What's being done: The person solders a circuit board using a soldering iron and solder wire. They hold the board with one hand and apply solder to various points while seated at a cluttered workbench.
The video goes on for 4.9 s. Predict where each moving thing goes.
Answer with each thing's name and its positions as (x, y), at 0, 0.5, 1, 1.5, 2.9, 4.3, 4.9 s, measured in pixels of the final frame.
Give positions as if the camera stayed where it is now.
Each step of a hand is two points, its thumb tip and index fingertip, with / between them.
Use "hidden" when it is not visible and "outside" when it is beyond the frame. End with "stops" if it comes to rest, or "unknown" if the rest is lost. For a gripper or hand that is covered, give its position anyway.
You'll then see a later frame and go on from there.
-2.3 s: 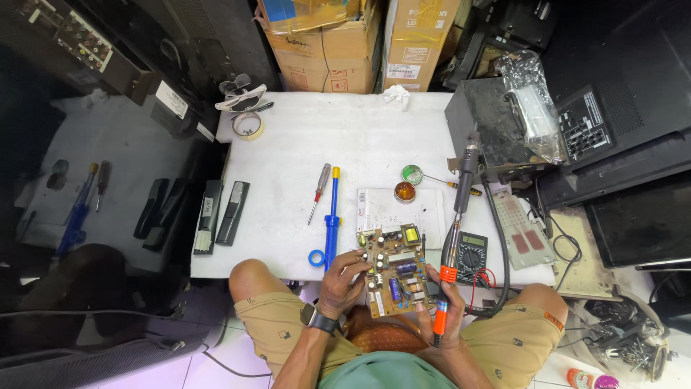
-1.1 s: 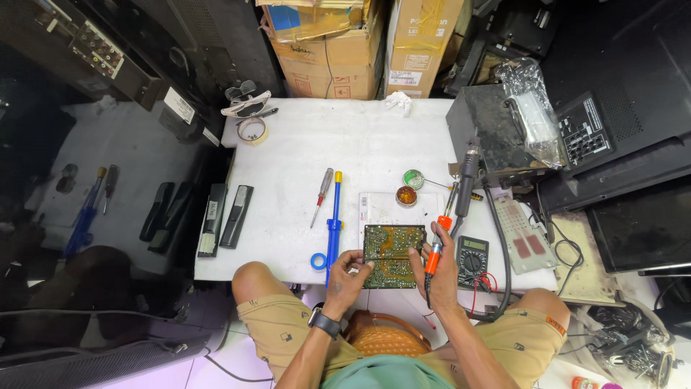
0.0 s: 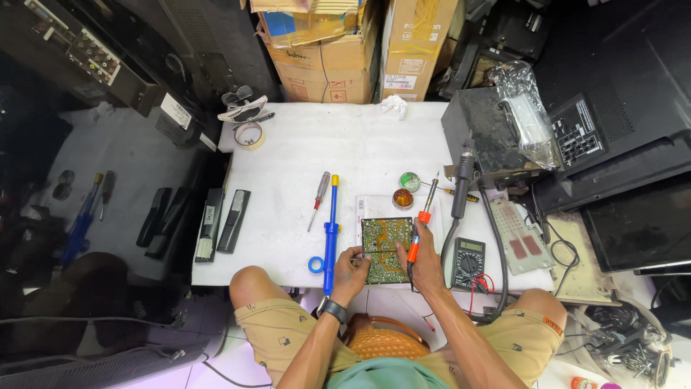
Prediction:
orange-handled soldering iron: (422, 220) (414, 272) (399, 288) stops
left hand: (371, 261)/(365, 254) (360, 259)/(351, 243) (357, 252)/(350, 235) (355, 257)/(356, 256) stops
right hand: (398, 244)/(415, 219) (411, 293)/(410, 276) (401, 308)/(401, 290) stops

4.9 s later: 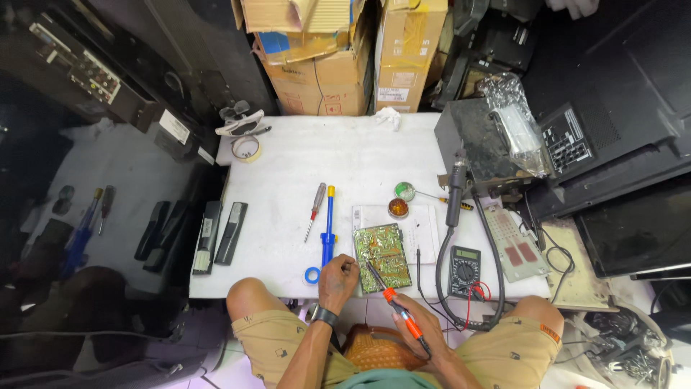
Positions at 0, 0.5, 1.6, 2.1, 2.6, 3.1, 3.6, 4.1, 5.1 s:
orange-handled soldering iron: (391, 296) (391, 297) (408, 279) stops
right hand: (396, 316)/(394, 298) (395, 316)/(392, 300) (419, 285)/(412, 277) stops

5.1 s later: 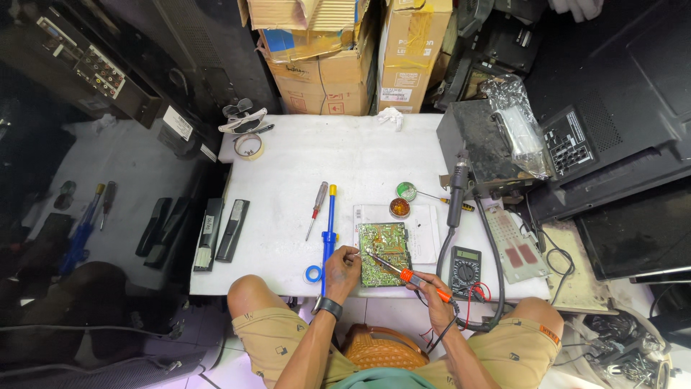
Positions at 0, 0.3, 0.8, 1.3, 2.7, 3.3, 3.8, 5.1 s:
right hand: (421, 282)/(413, 274) (422, 282)/(415, 274) (422, 282)/(415, 274) (422, 278)/(413, 272) (422, 268)/(412, 263) stops

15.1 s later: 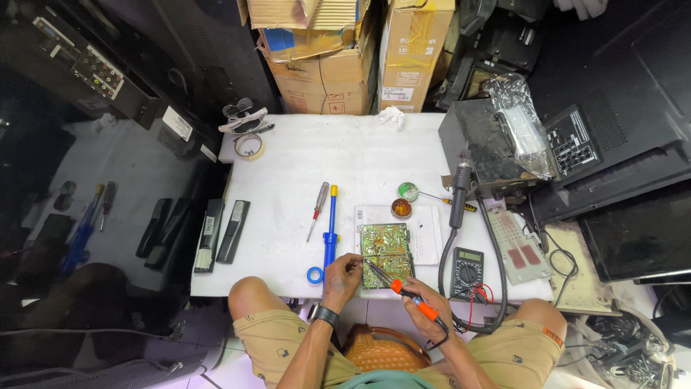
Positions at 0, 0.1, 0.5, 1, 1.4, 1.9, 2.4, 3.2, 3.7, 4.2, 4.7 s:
left hand: (360, 266)/(363, 260) (360, 266)/(363, 260) (359, 265)/(360, 259) (360, 266)/(362, 259) (358, 267)/(361, 257) (358, 266)/(359, 248) (354, 264)/(356, 237) (353, 266)/(357, 254) (355, 263)/(357, 261) stops

